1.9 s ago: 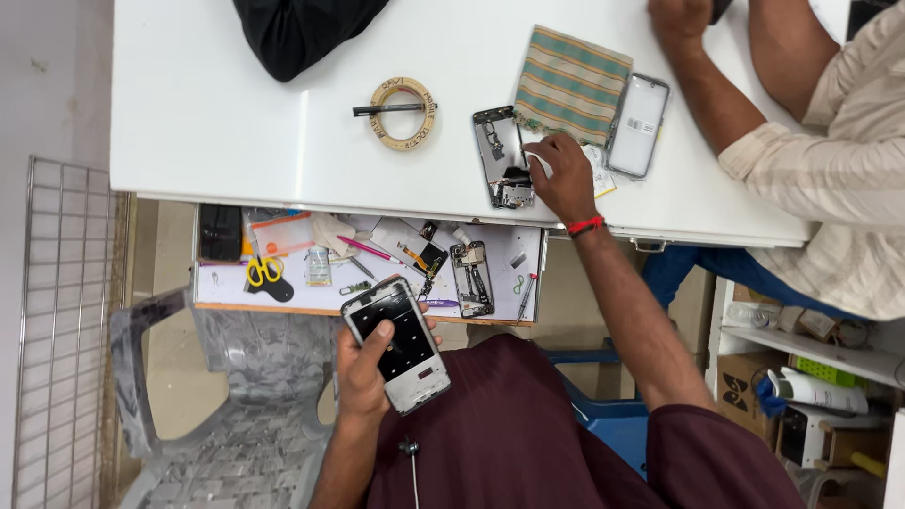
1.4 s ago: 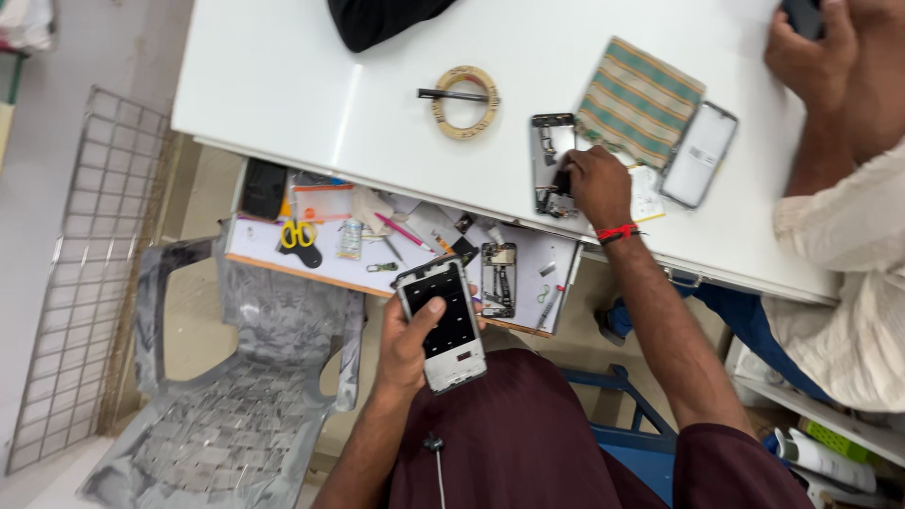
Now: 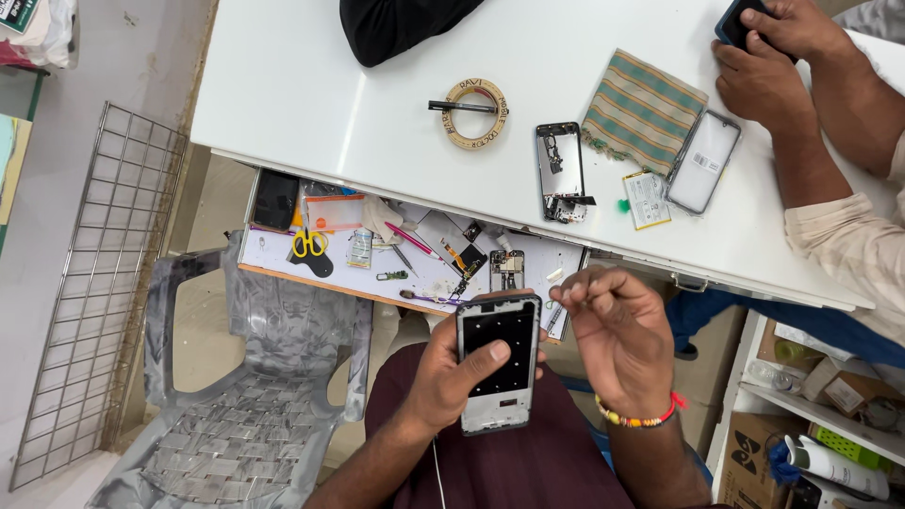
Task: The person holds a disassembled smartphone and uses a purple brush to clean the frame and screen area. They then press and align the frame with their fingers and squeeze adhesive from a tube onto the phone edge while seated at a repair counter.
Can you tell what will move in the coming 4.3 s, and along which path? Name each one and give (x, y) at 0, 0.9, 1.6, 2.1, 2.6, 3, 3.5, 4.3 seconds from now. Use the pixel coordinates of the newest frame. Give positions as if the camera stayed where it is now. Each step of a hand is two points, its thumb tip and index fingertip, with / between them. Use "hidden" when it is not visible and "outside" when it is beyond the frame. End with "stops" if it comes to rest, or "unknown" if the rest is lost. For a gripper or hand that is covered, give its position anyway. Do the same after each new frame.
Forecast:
silver phone frame with black panel: (498, 363) (518, 383) (533, 371) (536, 374) (539, 381) (538, 386) (534, 381) (531, 389)
left hand: (503, 345)/(525, 300) (525, 370)/(550, 321) (540, 350)/(560, 312) (547, 359)/(567, 315) (547, 368)/(571, 322) (548, 372)/(570, 327) (551, 376)/(570, 323) (557, 376)/(575, 334)
right hand: (605, 297)/(597, 292) (647, 351)/(645, 349) (582, 350)/(594, 326) (599, 360)/(600, 333) (602, 370)/(601, 343) (603, 375)/(601, 350) (602, 366)/(598, 350) (582, 336)/(579, 318)

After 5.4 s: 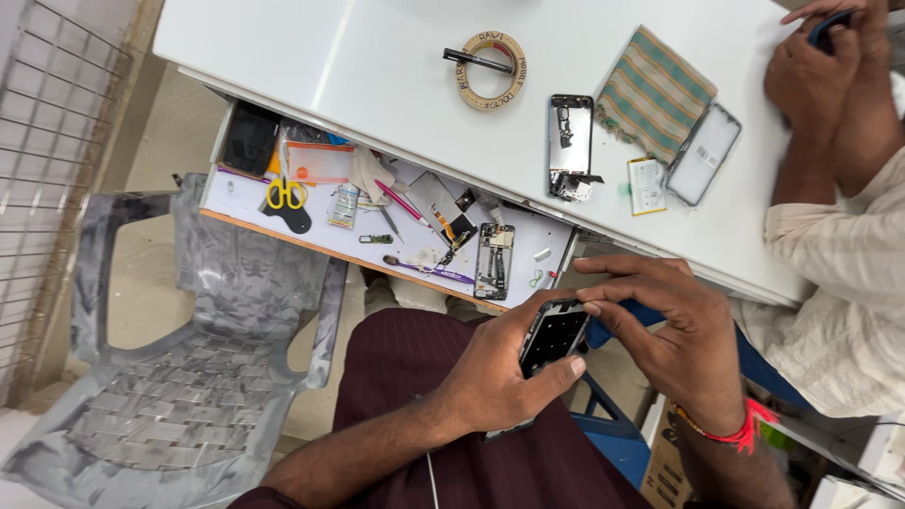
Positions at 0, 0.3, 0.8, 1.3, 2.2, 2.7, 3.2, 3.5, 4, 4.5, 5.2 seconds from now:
silver phone frame with black panel: (540, 365) (540, 366) (536, 372) (528, 371) (527, 372) (526, 375) (526, 373) (524, 373) (528, 374) (520, 369) (520, 412)
left hand: (578, 364)/(577, 300) (580, 366)/(577, 307) (574, 372)/(571, 313) (562, 362)/(568, 334) (556, 359)/(572, 326) (554, 363)/(568, 329) (552, 362)/(566, 328) (552, 360)/(567, 328) (553, 361)/(567, 327) (537, 356)/(554, 344) (529, 419)/(535, 388)
right hand: (584, 311)/(585, 293) (584, 311)/(582, 293) (583, 311)/(579, 296) (584, 300)/(570, 290) (576, 302)/(565, 291) (573, 305)/(563, 296) (573, 303)/(561, 294) (575, 303)/(561, 294) (576, 300)/(562, 292) (577, 311)/(564, 287) (556, 365)/(557, 345)

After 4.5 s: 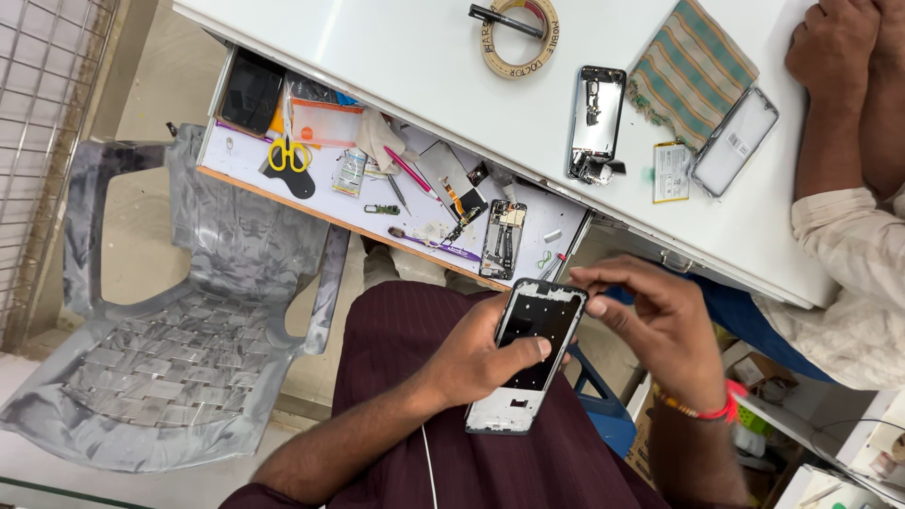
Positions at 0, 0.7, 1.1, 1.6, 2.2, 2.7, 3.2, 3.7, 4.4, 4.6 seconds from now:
silver phone frame with black panel: (526, 356) (524, 401) (531, 405) (533, 412) (531, 417) (533, 417) (525, 414) (523, 412) (519, 405) (520, 405)
left hand: (546, 346)/(563, 333) (534, 410)/(540, 376) (517, 374)/(521, 353) (533, 376)/(539, 350) (542, 366)/(537, 349) (539, 378)/(541, 354) (542, 380)/(537, 359) (542, 380)/(534, 360) (535, 369)/(538, 345) (536, 369)/(541, 344)
right hand: (590, 303)/(578, 276) (565, 357)/(567, 336) (561, 374)/(566, 350) (554, 373)/(561, 349) (545, 371)/(556, 348) (546, 370)/(560, 353) (546, 377)/(562, 361) (548, 380)/(560, 362) (546, 367)/(566, 353) (546, 363)/(565, 349)

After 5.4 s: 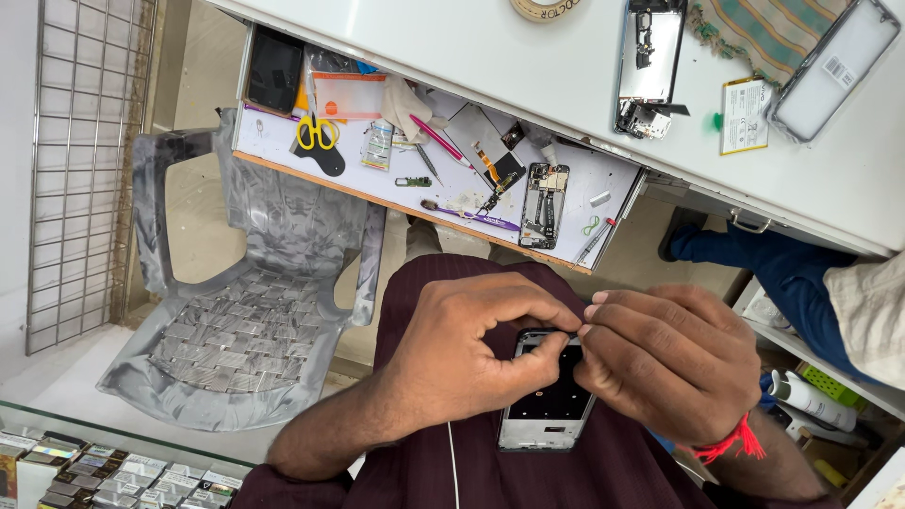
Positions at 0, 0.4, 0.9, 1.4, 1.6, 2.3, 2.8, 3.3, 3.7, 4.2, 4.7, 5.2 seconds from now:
silver phone frame with black panel: (549, 393) (551, 387) (554, 387) (551, 389) (552, 389) (550, 389) (548, 387) (550, 388) (550, 379) (572, 281) (570, 284) (567, 287)
left hand: (559, 344)/(567, 321) (560, 330)/(572, 309) (570, 332)/(575, 317) (571, 349)/(579, 324) (569, 354)/(579, 333) (559, 338)/(559, 327) (560, 339)/(559, 337) (566, 344)/(563, 340) (536, 331)/(557, 290) (551, 257)/(563, 227) (562, 267)/(573, 243) (561, 270)/(572, 244)
right hand: (574, 330)/(593, 331) (574, 320)/(602, 317) (578, 325)/(594, 313) (586, 351)/(601, 304) (587, 349)/(601, 299) (587, 346)/(602, 331) (562, 345)/(573, 329) (567, 348)/(575, 345) (563, 338)/(573, 334) (574, 247)/(584, 243) (573, 260)/(589, 256) (572, 262)/(587, 258)

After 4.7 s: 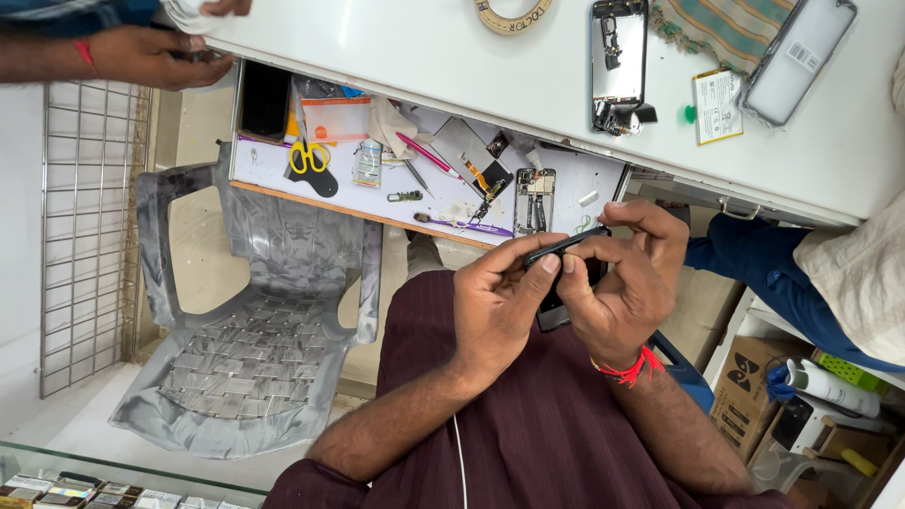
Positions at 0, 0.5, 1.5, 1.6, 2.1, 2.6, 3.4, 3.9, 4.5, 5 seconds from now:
silver phone frame with black panel: (561, 280) (559, 283) (559, 286) (558, 286) (553, 290) (555, 296) (553, 298) (542, 296) (499, 300) (523, 300)
left hand: (552, 263)/(560, 239) (551, 267)/(560, 241) (551, 256)/(556, 244) (553, 257)/(557, 242) (545, 249)/(555, 236) (541, 254)/(555, 236) (545, 254)/(552, 243) (536, 250)/(542, 240) (481, 246)/(487, 248) (507, 244)/(515, 242)
right hand: (562, 256)/(577, 251) (561, 258)/(576, 253) (578, 251)/(585, 230) (570, 247)/(579, 230) (574, 241)/(570, 222) (562, 242)/(567, 223) (567, 249)/(567, 229) (548, 245)/(551, 228) (613, 239)/(605, 230) (653, 212)/(648, 207)

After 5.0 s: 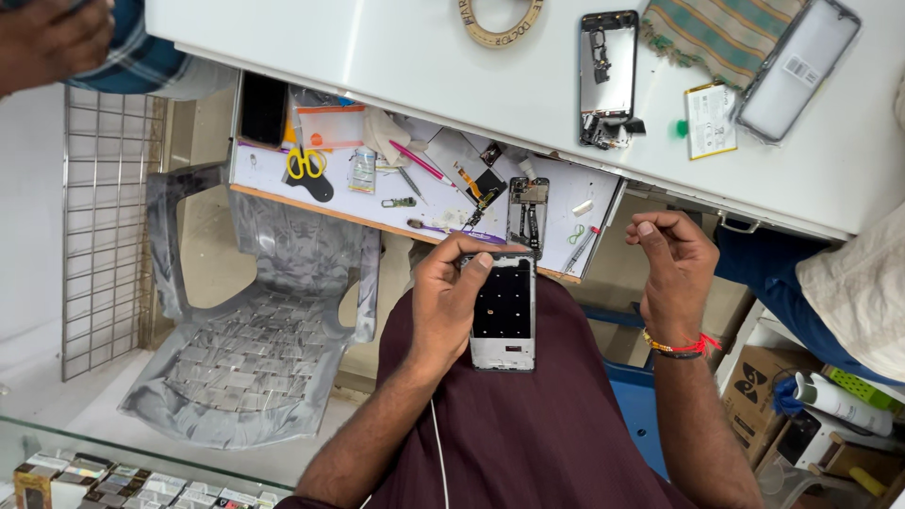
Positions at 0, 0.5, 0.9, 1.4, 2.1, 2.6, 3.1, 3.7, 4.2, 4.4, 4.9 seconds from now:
silver phone frame with black panel: (502, 312) (505, 316) (504, 317) (508, 316) (508, 312) (503, 311) (506, 305) (398, 276) (323, 301) stops
left hand: (488, 257)/(496, 255) (490, 264)/(501, 264) (489, 265)/(500, 264) (494, 270)/(506, 264) (492, 270)/(507, 250) (483, 272)/(498, 247) (483, 271)/(496, 241) (365, 250)/(360, 234) (286, 285)/(280, 267) (291, 285)/(287, 270) (294, 279)/(293, 263)
right hand: (640, 226)/(637, 221) (539, 270)/(536, 254) (523, 269)/(523, 252) (514, 261)/(523, 253) (508, 262)/(502, 245) (489, 270)/(491, 237) (501, 259)/(497, 242) (627, 209)/(623, 199) (526, 226)/(524, 221) (465, 215)/(460, 205) (400, 179)/(399, 149)

